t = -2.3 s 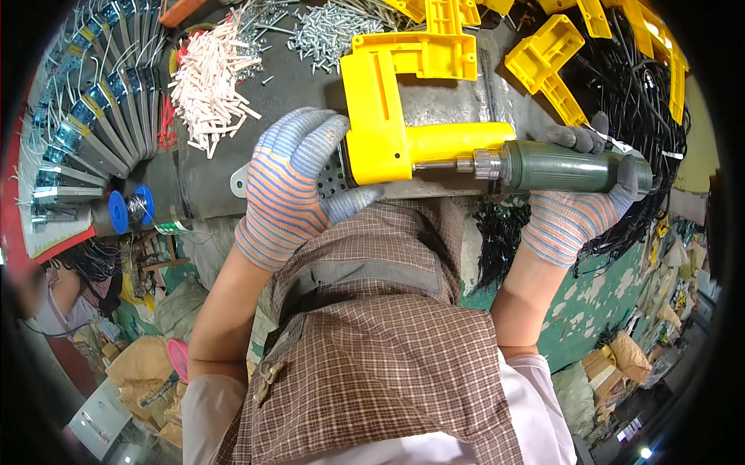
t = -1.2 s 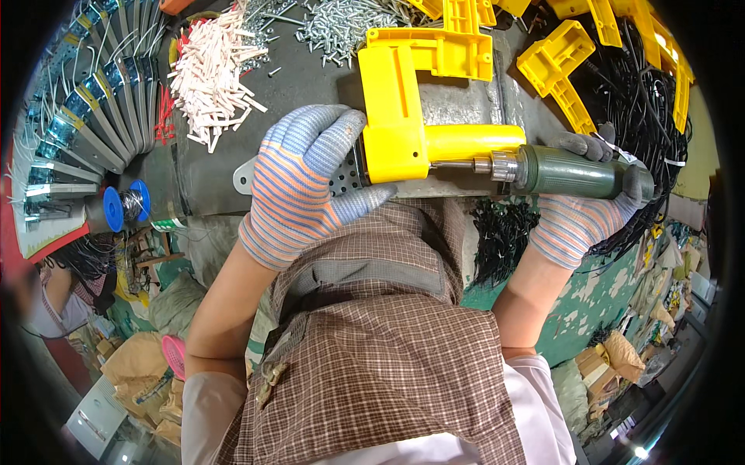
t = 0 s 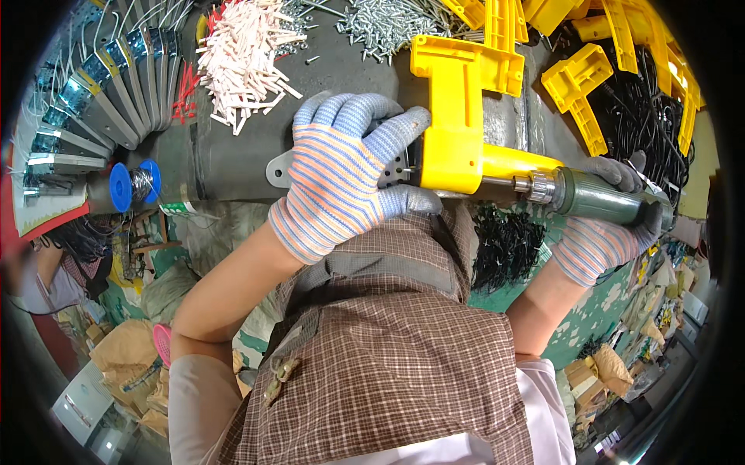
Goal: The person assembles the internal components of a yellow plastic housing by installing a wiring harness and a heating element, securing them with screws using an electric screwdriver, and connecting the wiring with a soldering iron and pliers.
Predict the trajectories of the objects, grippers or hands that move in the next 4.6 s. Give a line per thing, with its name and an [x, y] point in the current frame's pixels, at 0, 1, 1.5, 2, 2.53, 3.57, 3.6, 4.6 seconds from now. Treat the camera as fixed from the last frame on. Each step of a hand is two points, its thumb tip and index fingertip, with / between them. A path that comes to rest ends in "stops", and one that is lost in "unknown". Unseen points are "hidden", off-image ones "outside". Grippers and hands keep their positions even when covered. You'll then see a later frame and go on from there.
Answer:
green electric screwdriver: [594, 198] [574, 194] [574, 193] [572, 193] [579, 193] [575, 199] [575, 199] [587, 166]
yellow housing with metal heating plate: [442, 160] [429, 160] [421, 155] [421, 155] [420, 153] [417, 158] [418, 157] [411, 159]
left hand: [432, 215]/[421, 120] [424, 206]/[411, 122] [293, 58]/[295, 38] [311, 57]/[306, 44] [383, 190]/[368, 176] [381, 185]/[381, 163] [382, 183]/[381, 162] [399, 144]/[392, 61]
right hand: [660, 218]/[639, 155] [639, 208]/[614, 157] [640, 204]/[615, 149] [646, 207]/[619, 151] [651, 213]/[624, 152] [647, 219]/[628, 173] [647, 221]/[627, 171] [663, 183]/[636, 129]

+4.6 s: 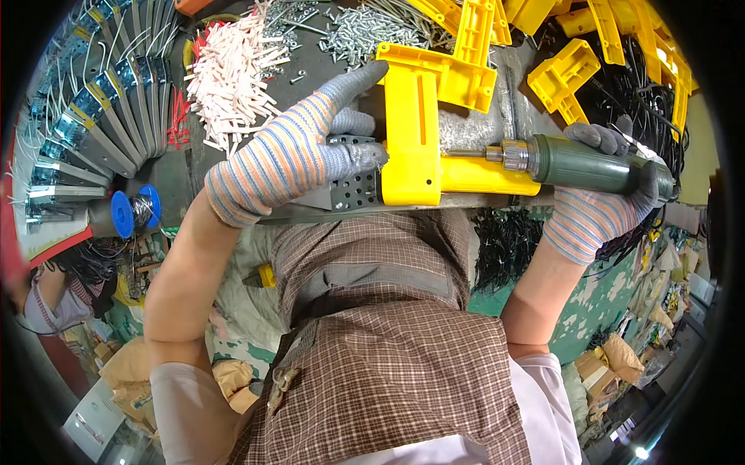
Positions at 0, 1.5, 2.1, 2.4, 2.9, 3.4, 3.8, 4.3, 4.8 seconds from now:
green electric screwdriver: [579, 166] [559, 150] [563, 154] [561, 155] [562, 157] [560, 159] [569, 157] [596, 90] [544, 78]
yellow housing with metal heating plate: [402, 172] [404, 175] [407, 179] [406, 179] [405, 180] [405, 180] [403, 176] [389, 178] [366, 180]
left hand: [387, 160]/[377, 76] [298, 70]/[291, 57] [352, 168]/[343, 155] [357, 169]/[346, 158] [359, 171]/[348, 157] [357, 175]/[359, 153] [367, 166]/[365, 145] [353, 224]/[339, 148] [284, 225]/[296, 190]
right hand: [657, 178]/[627, 124] [634, 143]/[596, 100] [638, 149]/[600, 105] [640, 151]/[606, 113] [642, 162]/[607, 120] [642, 165]/[606, 120] [644, 162]/[617, 121] [580, 150]/[599, 98] [664, 159]/[611, 76]

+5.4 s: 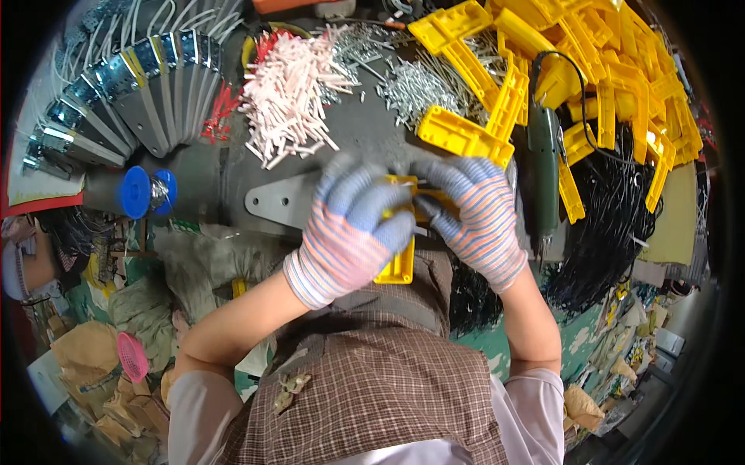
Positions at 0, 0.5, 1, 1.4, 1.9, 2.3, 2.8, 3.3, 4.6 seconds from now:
black power cord with plug: hidden hidden hidden hidden hidden [657, 171] [681, 209] [659, 217] [521, 189]
left hand: [402, 239]/[406, 219] [410, 273]/[415, 244] [262, 154]/[256, 138] [276, 141]/[283, 114] [384, 201]/[404, 175] [351, 228]/[357, 204] [434, 355]/[463, 334] [464, 287]/[469, 164] [416, 236]/[415, 189]
right hand: [427, 201]/[425, 172] [453, 187]/[454, 169] [468, 145]/[470, 132] [502, 175]/[516, 165] [610, 173]/[627, 167] [656, 178]/[660, 177] [691, 188]/[686, 177] [676, 204]/[660, 145] [422, 226]/[421, 210]

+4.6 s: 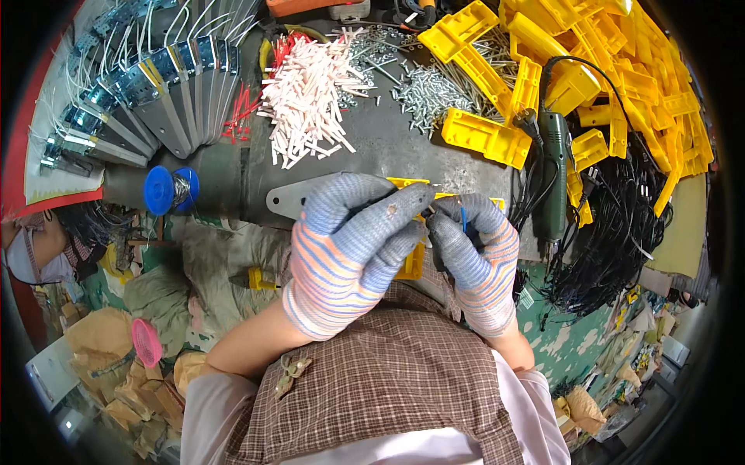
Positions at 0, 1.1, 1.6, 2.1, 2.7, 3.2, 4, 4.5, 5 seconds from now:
short white insulating sleeve: hidden hidden [355, 130] [417, 207] [424, 213] [416, 206] [420, 222] [431, 240] [442, 260]
left hand: [422, 239]/[422, 196] [358, 137]/[357, 121] [346, 138]/[343, 119] [405, 220]/[394, 210] [419, 230]/[422, 215] [414, 225]/[393, 211] [403, 242]/[410, 232] [435, 271]/[445, 250] [420, 224]/[429, 186]
right hand: [429, 228]/[429, 213] [456, 227]/[460, 216] [457, 228]/[458, 218] [452, 230]/[454, 220] [456, 221]/[462, 204] [443, 230]/[450, 214] [435, 232]/[433, 226] [468, 219]/[461, 208] [446, 232]/[450, 211]

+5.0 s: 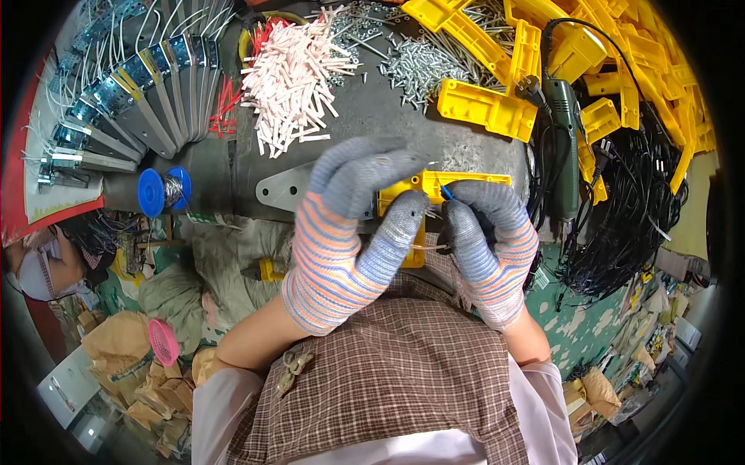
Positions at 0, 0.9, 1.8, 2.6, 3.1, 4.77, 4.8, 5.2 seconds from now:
short white insulating sleeve: [443, 246] [464, 252] hidden hidden hidden [446, 215] [448, 213] hidden
left hand: [415, 208]/[421, 164] [319, 146]/[320, 126] [401, 214]/[381, 195] [396, 229]/[395, 215] [403, 227]/[401, 214] [412, 236]/[408, 186] [417, 226]/[411, 187] [403, 197]/[400, 176]
right hand: [447, 216]/[450, 191] [469, 226]/[472, 220] [449, 228]/[457, 214] [438, 231]/[443, 225] [437, 225]/[439, 214] [460, 173]/[446, 178] [460, 173]/[446, 176] [428, 213]/[425, 207]

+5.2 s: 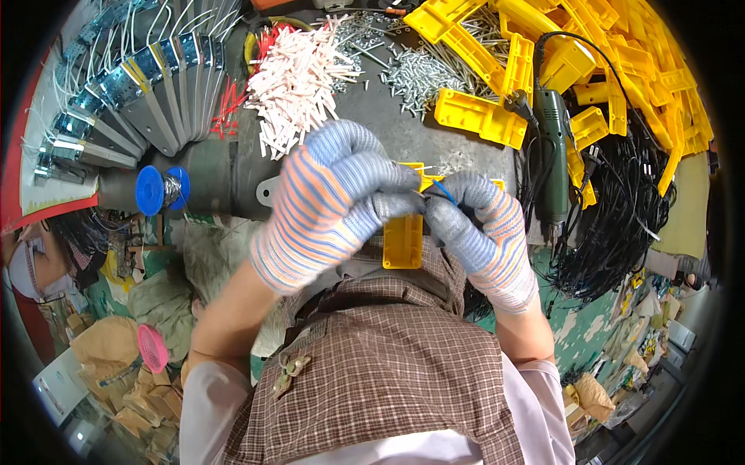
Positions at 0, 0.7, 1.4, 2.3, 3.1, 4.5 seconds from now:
black power cord with plug: [530, 180] [511, 183] [515, 182] [534, 179] [529, 181] [534, 184]
indicator light with red leads: hidden hidden hidden [484, 179] [457, 214] [451, 227]
left hand: [403, 199]/[401, 178] [362, 172]/[378, 168] [239, 144]/[244, 122] [413, 203]/[417, 190] [431, 227]/[424, 211] [393, 178]/[397, 149]
right hand: [427, 214]/[423, 209] [429, 232]/[432, 221] [455, 227]/[458, 223] [452, 191]/[451, 178] [460, 217]/[454, 221] [474, 209]/[467, 204]

